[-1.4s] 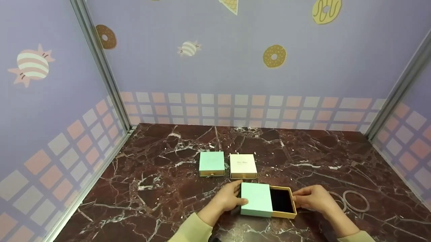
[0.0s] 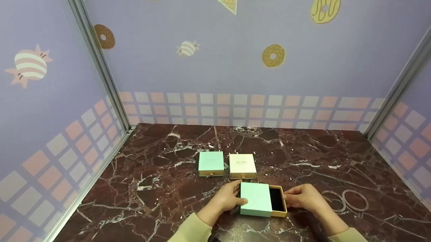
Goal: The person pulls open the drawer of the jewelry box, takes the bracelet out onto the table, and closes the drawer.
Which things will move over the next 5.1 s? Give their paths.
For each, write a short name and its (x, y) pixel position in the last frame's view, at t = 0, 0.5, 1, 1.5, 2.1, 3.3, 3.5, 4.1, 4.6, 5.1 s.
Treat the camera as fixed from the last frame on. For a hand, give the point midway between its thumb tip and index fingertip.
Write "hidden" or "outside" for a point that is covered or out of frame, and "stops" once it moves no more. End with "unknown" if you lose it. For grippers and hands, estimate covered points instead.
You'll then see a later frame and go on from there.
right hand: (280, 195) (278, 195) (274, 195) (271, 194) (268, 194) (267, 193) (267, 194) (268, 188) (264, 185) (264, 185)

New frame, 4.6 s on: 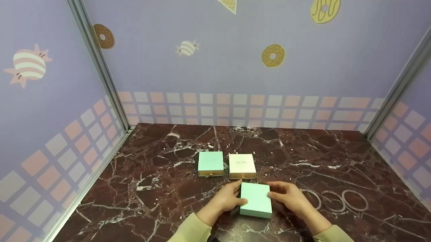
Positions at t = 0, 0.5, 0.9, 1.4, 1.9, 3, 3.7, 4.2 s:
mint green jewelry box with drawer: (256, 200) (258, 200) (256, 196) (257, 200) (257, 199) (271, 194) (279, 179) (278, 169)
left hand: (242, 187) (244, 192) (242, 189) (239, 186) (244, 189) (256, 185) (264, 170) (263, 163)
right hand: (263, 186) (264, 185) (265, 189) (265, 202) (265, 204) (280, 187) (286, 172) (286, 165)

